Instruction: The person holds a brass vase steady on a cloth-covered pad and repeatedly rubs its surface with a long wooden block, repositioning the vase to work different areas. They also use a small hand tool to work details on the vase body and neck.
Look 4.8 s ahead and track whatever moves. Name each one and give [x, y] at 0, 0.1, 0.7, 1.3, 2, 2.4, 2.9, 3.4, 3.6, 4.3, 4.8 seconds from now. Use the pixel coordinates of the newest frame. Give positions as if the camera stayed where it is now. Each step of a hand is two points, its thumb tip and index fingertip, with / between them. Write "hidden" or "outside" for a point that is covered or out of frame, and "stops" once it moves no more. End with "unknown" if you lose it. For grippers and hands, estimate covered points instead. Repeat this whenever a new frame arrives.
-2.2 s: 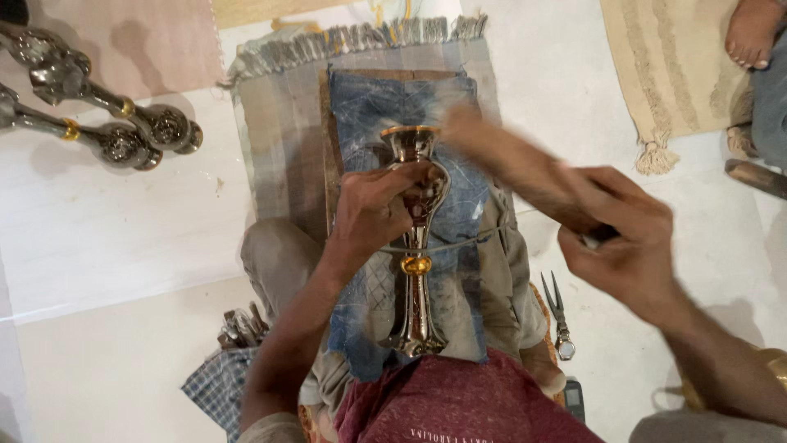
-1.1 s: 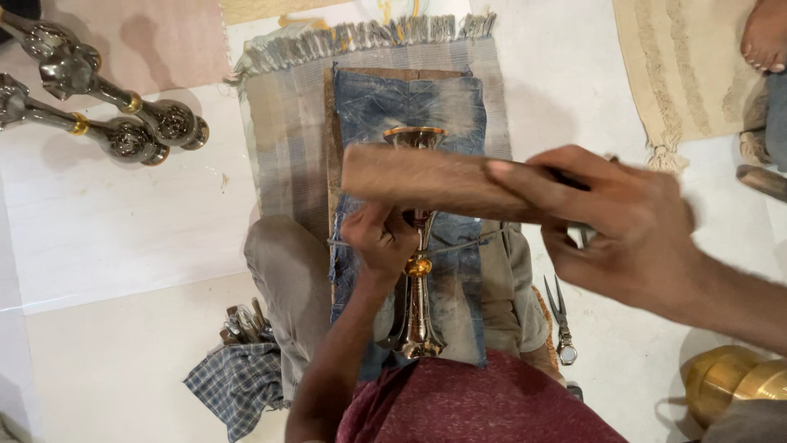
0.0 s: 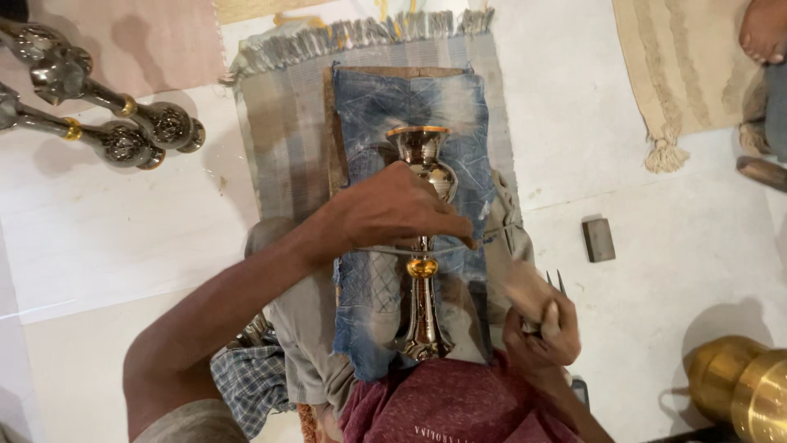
long wooden block: [536, 308] [522, 305] [495, 242] [512, 190] [525, 177] [531, 176] [530, 197] [512, 209] [505, 215] [541, 318] [520, 236]
small metal chisel: [455, 230] [455, 230] [414, 182] hidden hidden hidden hidden hidden hidden [455, 231] [402, 194]
left hand: [440, 218]/[470, 226] [444, 222]/[476, 230] [392, 184]/[418, 166] [395, 198]/[409, 188] [387, 208]/[396, 192] [391, 222]/[395, 201] [400, 216]/[403, 210] [397, 214]/[408, 207] [407, 211]/[421, 208] [440, 226]/[456, 226] [404, 192]/[407, 186]
right hand: [524, 298]/[556, 291] [511, 308]/[532, 289] [487, 280]/[509, 243] [571, 214]/[525, 178] [552, 207]/[455, 163] [556, 205]/[457, 164] [543, 212]/[457, 193] [550, 232]/[491, 200] [548, 238]/[510, 206] [517, 301]/[546, 287] [510, 283]/[534, 234]

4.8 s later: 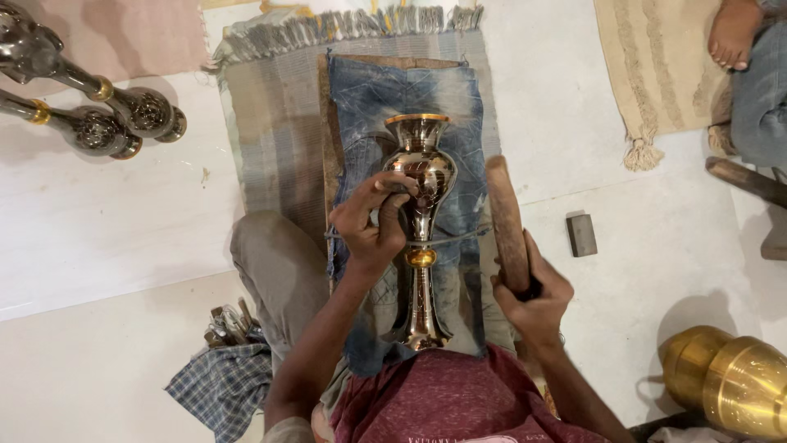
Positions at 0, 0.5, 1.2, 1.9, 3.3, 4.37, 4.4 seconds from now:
long wooden block: [509, 231] [534, 199] [503, 168] [489, 168] [451, 204] [510, 281] [512, 276]
small metal chisel: [396, 187] hidden hidden hidden hidden [384, 183] [371, 182]
left hand: [398, 185]/[402, 179] [388, 192]/[403, 187] [380, 208]/[384, 189] [382, 202]/[385, 184] [390, 215]/[394, 205] [394, 187]/[406, 179] [385, 182]/[388, 169]
right hand: [499, 278]/[523, 230] [545, 208]/[501, 178] [523, 207]/[424, 167] [519, 198]/[418, 146] [514, 217]/[451, 191] [485, 319]/[511, 280] [484, 317]/[510, 278]

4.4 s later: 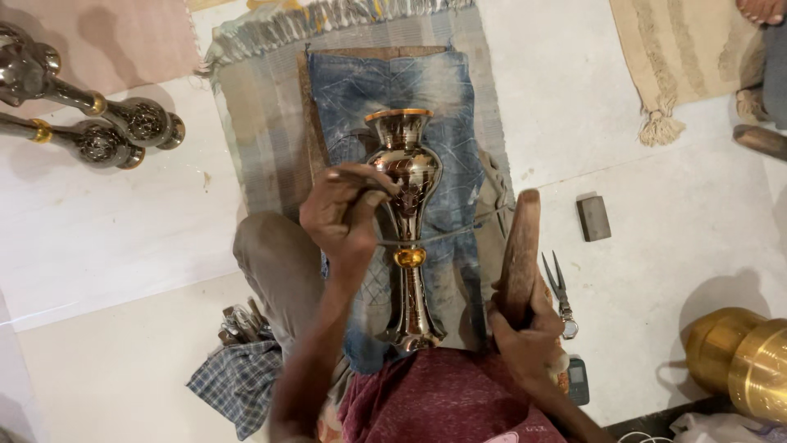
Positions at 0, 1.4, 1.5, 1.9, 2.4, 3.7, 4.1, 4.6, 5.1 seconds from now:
long wooden block: [520, 265] [468, 171] [481, 170] [468, 164] [422, 367] [490, 225] [448, 207] [446, 201] [498, 217]
small metal chisel: [362, 180] hidden hidden hidden [347, 194] [390, 207] [382, 221] [390, 217] [400, 212]
left hand: [376, 178]/[377, 166] [376, 216]/[382, 202] [375, 212]/[379, 196] [380, 208]/[385, 199] [364, 196]/[343, 182] [385, 205]/[390, 196] [373, 228]/[373, 202] [373, 231]/[375, 205] [383, 235]/[394, 216]
right hand: [492, 307]/[518, 266] [479, 211]/[365, 167] [484, 203]/[373, 168] [458, 202]/[364, 172] [447, 352]/[422, 326] [476, 277]/[486, 240] [492, 237]/[481, 193] [498, 208]/[431, 197] [521, 225]/[489, 196]

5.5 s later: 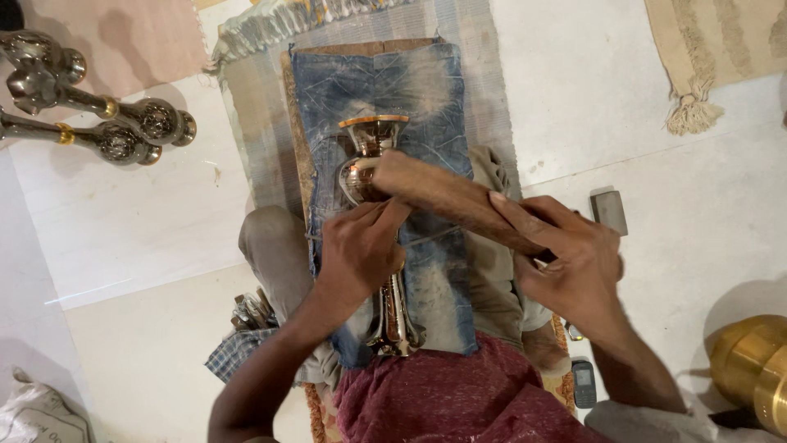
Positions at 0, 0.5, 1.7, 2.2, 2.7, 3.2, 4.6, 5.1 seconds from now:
long wooden block: [486, 212] [507, 239] [495, 219] [561, 263] [504, 194] [534, 127] [450, 175] [472, 175]
small metal chisel: [401, 206] [413, 217] [403, 207] [435, 214] [409, 199] [393, 204] [384, 209] [373, 200]
left hand: [386, 231]/[408, 201] [382, 212]/[416, 210] [384, 219]/[405, 198] [420, 202]/[447, 210] [397, 197]/[414, 190] [396, 206]/[388, 186] [381, 218]/[388, 201] [379, 199]/[379, 184]
right hand: [522, 245]/[507, 197] [512, 284]/[528, 235] [520, 272]/[514, 211] [565, 263]/[570, 254] [557, 228]/[517, 187] [542, 172]/[427, 131] [483, 200]/[376, 159] [490, 244]/[488, 178]

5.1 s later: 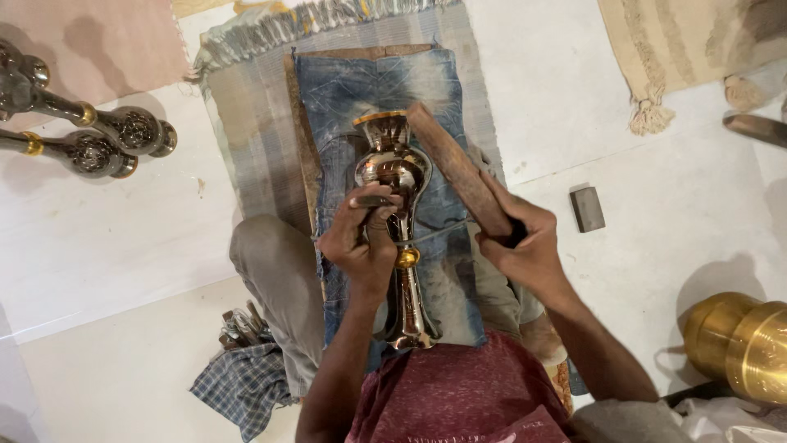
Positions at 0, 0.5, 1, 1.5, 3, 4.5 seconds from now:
long wooden block: [465, 176] [439, 211] [455, 212] [475, 202] [541, 251] [485, 241]
small metal chisel: [374, 202] hidden hidden hidden [437, 208] [367, 153]
left hand: [379, 201]/[379, 186] [371, 208]/[360, 202] [377, 211]/[371, 201] [376, 219]/[390, 205] [416, 194]/[444, 197] [371, 168]/[380, 153]
right hand: [485, 241]/[482, 177] [489, 225]/[457, 194] [487, 225]/[426, 199] [530, 222]/[494, 190] [532, 269]/[558, 246] [457, 263]/[477, 235]

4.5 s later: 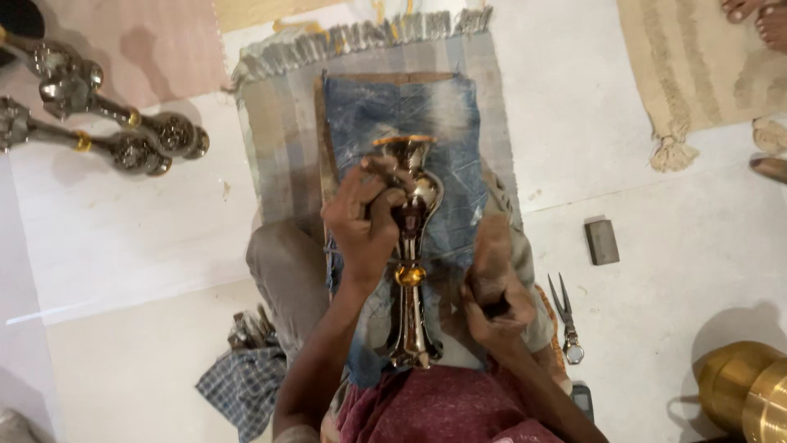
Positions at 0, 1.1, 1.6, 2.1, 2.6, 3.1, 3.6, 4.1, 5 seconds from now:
long wooden block: [494, 265] [520, 156] [513, 193] [510, 169] [501, 133] [532, 161] [445, 169] [508, 184] [560, 184]
small metal chisel: [384, 171] [421, 168] [421, 177] [413, 166] [401, 171] [393, 194] [389, 189] [404, 188] [428, 188]
left hand: [386, 185]/[397, 172] [409, 189]/[433, 166] [411, 197]/[430, 178] [387, 184]/[406, 148] [389, 182]/[393, 162] [382, 200]/[391, 180] [382, 186]/[384, 174] [377, 210]/[381, 189] [396, 200]/[437, 187]
right hand: [465, 284]/[487, 258] [545, 210]/[552, 144] [559, 237]/[548, 175] [548, 227]/[541, 162] [553, 168]/[463, 113] [555, 178]/[456, 151] [486, 227]/[472, 165] [524, 195]/[452, 171] [534, 250]/[551, 243]

